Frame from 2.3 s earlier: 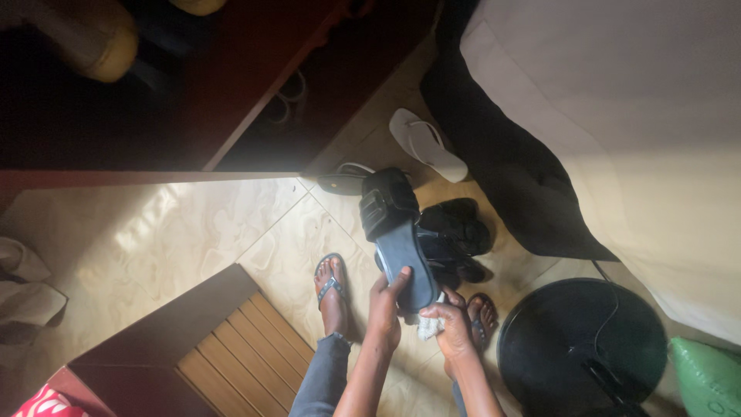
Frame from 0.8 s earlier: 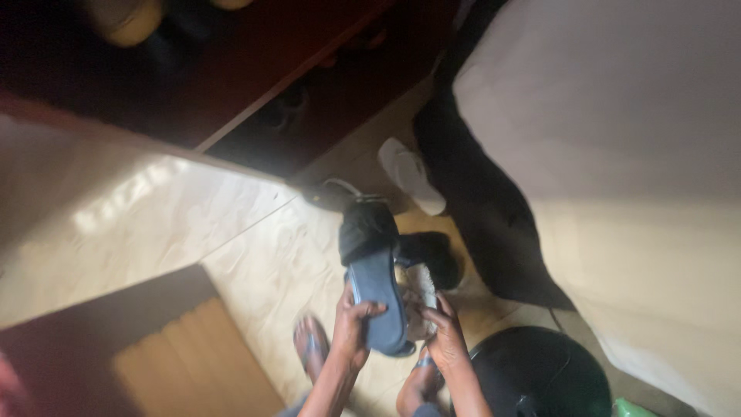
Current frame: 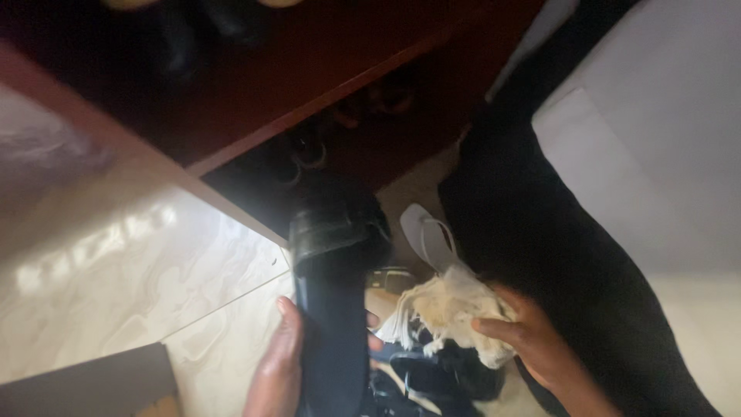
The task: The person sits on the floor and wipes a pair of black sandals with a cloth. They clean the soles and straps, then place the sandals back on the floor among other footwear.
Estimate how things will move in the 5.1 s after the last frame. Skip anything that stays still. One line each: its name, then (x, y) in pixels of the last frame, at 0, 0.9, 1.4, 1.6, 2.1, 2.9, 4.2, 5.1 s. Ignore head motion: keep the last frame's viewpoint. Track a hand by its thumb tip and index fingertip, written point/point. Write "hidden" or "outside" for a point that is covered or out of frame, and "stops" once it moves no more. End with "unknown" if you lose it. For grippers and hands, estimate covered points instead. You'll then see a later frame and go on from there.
black slide sandal with wide strap: (335, 295) (395, 303) (367, 302) (351, 265) (331, 139) hidden (383, 169) (405, 154)
cream cleaning cloth: (449, 313) (412, 316) (416, 330) (422, 333) (434, 318) (506, 310) (483, 302) (477, 297)
left hand: (281, 291)/(352, 292) (367, 309)/(400, 309) (370, 311)/(356, 281) (368, 292)/(347, 257) (341, 166)/(332, 151) (358, 233)/(352, 226) (409, 220)/(404, 219) (435, 206)/(431, 210)
right hand: (478, 325)/(473, 295) (410, 332)/(411, 303) (412, 330)/(402, 305) (420, 326)/(411, 301) (436, 313)/(431, 287) (502, 292)/(510, 274) (423, 277)/(448, 267) (418, 270)/(440, 254)

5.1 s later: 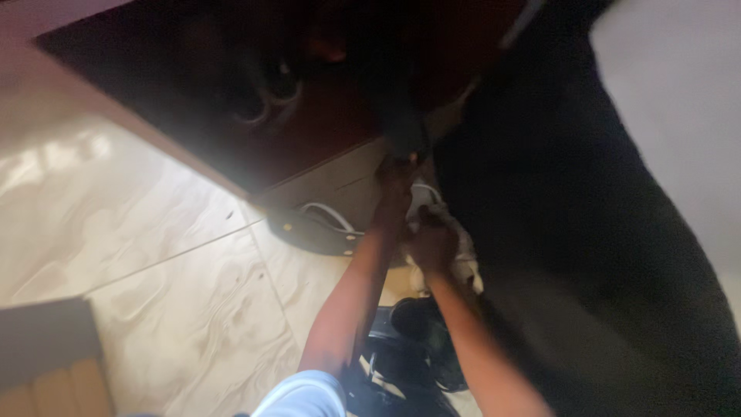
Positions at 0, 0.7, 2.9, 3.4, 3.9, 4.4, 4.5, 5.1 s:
black slide sandal with wide strap: (391, 98) (387, 100) hidden hidden hidden hidden (396, 152) (396, 152)
black slide sandal with wide strap: hidden hidden (417, 362) (379, 332) (342, 305) (371, 262) (357, 256) (314, 252)
cream cleaning cloth: (456, 255) (457, 249) (482, 255) (466, 284) (433, 349) (370, 294) (354, 315) (315, 356)
left hand: (416, 161)/(410, 166) (414, 159)/(404, 157) (371, 332)/(376, 318) (358, 353)/(366, 330) (313, 276)/(375, 296) (340, 277)/(367, 275) (325, 273)/(354, 269) (302, 261)/(327, 259)
right hand: (396, 221)/(421, 207) (398, 220)/(413, 218) (494, 246)/(511, 230) unknown

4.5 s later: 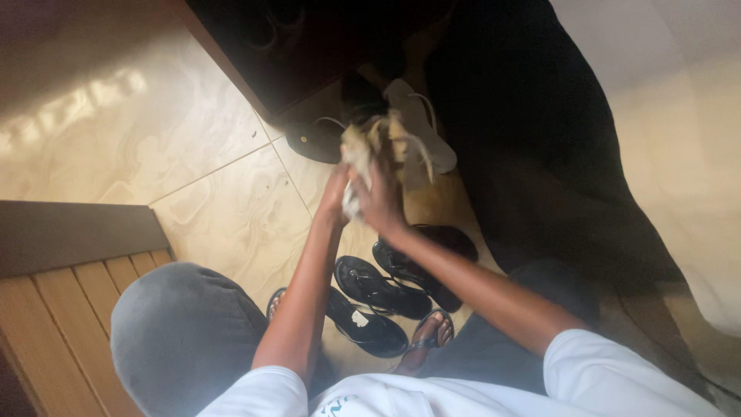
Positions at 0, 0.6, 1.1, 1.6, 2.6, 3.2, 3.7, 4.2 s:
black slide sandal with wide strap: (364, 118) (332, 128) (331, 131) (330, 117) (346, 121) (419, 160) (388, 133) (402, 156)
cream cleaning cloth: (366, 151) (343, 171) (351, 167) (360, 151) (384, 184) (438, 77) (368, 134) (447, 111)
left hand: (343, 146)/(364, 150) (325, 148)/(343, 149) (326, 139)/(333, 127) (347, 144)/(356, 132) (325, 129)/(357, 124) (430, 184)/(418, 139) (379, 152)/(384, 138) (402, 159)/(402, 152)
right hand: (354, 167)/(361, 147) (340, 184)/(345, 152) (340, 196)/(336, 158) (346, 165)/(352, 127) (388, 197)/(369, 175) (425, 94)/(431, 92) (365, 163)/(359, 133) (465, 117)/(470, 99)

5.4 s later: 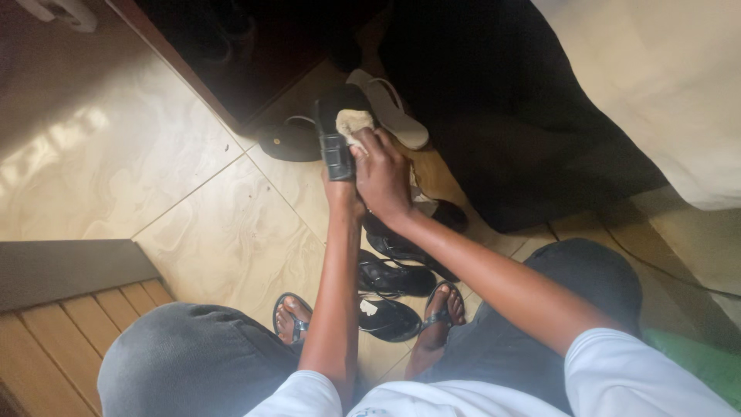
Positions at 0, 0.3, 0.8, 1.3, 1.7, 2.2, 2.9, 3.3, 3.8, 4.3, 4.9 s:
black slide sandal with wide strap: (343, 151) (379, 165) (337, 174) (365, 195) (353, 186) (392, 187) (382, 194) (391, 193) (406, 185) (381, 186) (389, 186)
cream cleaning cloth: (355, 127) (401, 107) (362, 188) (380, 171) (366, 148) (424, 156) (378, 131) (407, 143) (416, 112) (388, 125) (405, 137)
left hand: (348, 148)/(353, 143) (374, 157)/(379, 156) (334, 162)/(345, 157) (368, 163)/(373, 159) (373, 169)/(374, 161) (393, 163)/(393, 154) (366, 160)/(368, 153) (373, 166)/(365, 158) (391, 163)/(384, 149) (370, 155)/(361, 155) (379, 161)/(374, 153)
right hand: (360, 148)/(359, 132) (408, 99)/(406, 86) (363, 154)/(365, 141) (380, 125)/(379, 116) (364, 167)/(355, 157) (412, 97)/(417, 91) (392, 148)/(380, 133) (424, 170)/(406, 160) (437, 109)/(424, 94) (410, 169)/(397, 159) (411, 161)/(395, 151)

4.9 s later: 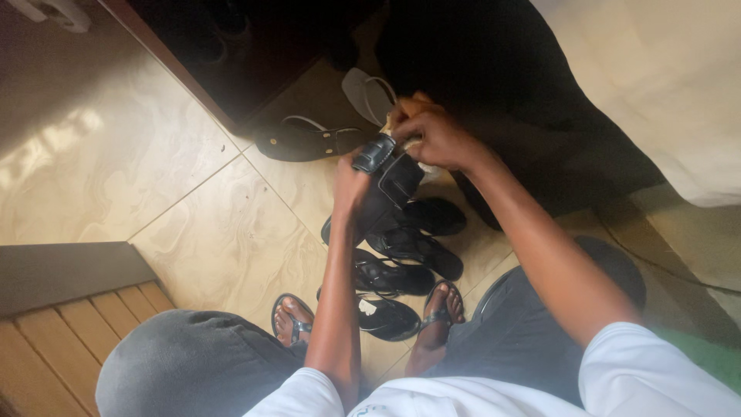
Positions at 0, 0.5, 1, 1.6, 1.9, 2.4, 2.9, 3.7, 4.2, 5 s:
black slide sandal with wide strap: (384, 181) (367, 169) (379, 172) (389, 171) (394, 171) (396, 162) (391, 157) (364, 142) (378, 151) (399, 163)
cream cleaning cloth: (401, 130) (388, 112) (387, 100) (403, 98) (395, 118) (431, 108) (440, 128) (432, 109) (422, 143) (415, 104)
left hand: (374, 155)/(368, 147) (360, 143)/(354, 131) (364, 146)/(363, 132) (371, 153)/(371, 136) (381, 154)/(378, 140) (373, 152)/(372, 136) (370, 141)/(372, 129) (343, 138)/(341, 121) (356, 151)/(356, 130) (373, 153)/(373, 128)
right hand: (407, 154)/(390, 144) (397, 128)/(384, 111) (395, 113)/(379, 81) (404, 88)/(399, 83) (395, 117)/(386, 113) (432, 84)/(425, 75) (426, 84)/(419, 78) (428, 86)/(433, 61) (423, 119)/(400, 116) (404, 111)/(399, 100)

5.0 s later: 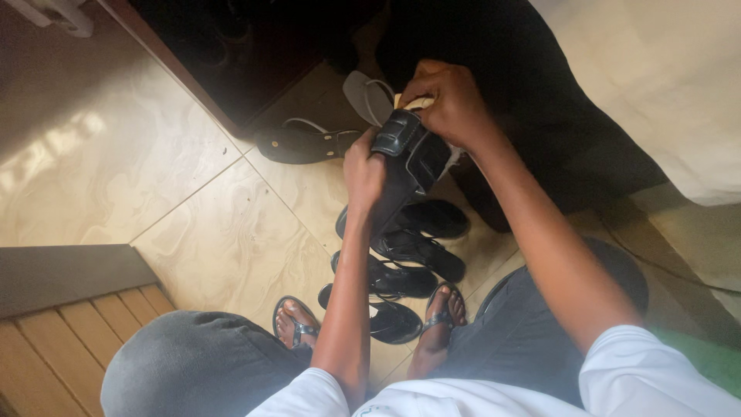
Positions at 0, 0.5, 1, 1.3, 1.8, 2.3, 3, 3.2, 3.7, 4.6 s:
black slide sandal with wide strap: (402, 164) (405, 165) (399, 147) (403, 162) (375, 155) (381, 162) (398, 157) (420, 151) (400, 167) (385, 173)
cream cleaning cloth: (418, 105) (415, 109) (417, 87) (420, 78) (403, 120) (402, 121) (409, 134) (444, 156) (411, 150) (389, 132)
left hand: (376, 154)/(376, 129) (376, 157)/(380, 132) (385, 157)/(372, 116) (393, 153)/(385, 119) (385, 157)/(358, 115) (391, 165)/(377, 119) (404, 166)/(391, 122) (417, 172)/(410, 119) (404, 172)/(397, 129) (383, 157)/(381, 132)
right hand: (407, 112)/(403, 102) (411, 116)/(399, 107) (415, 91)/(412, 81) (431, 82)/(433, 69) (400, 94)/(407, 88) (407, 108)/(405, 105) (414, 79)/(419, 82) (449, 60)/(451, 59) (403, 83)/(403, 83) (395, 145)/(362, 108)

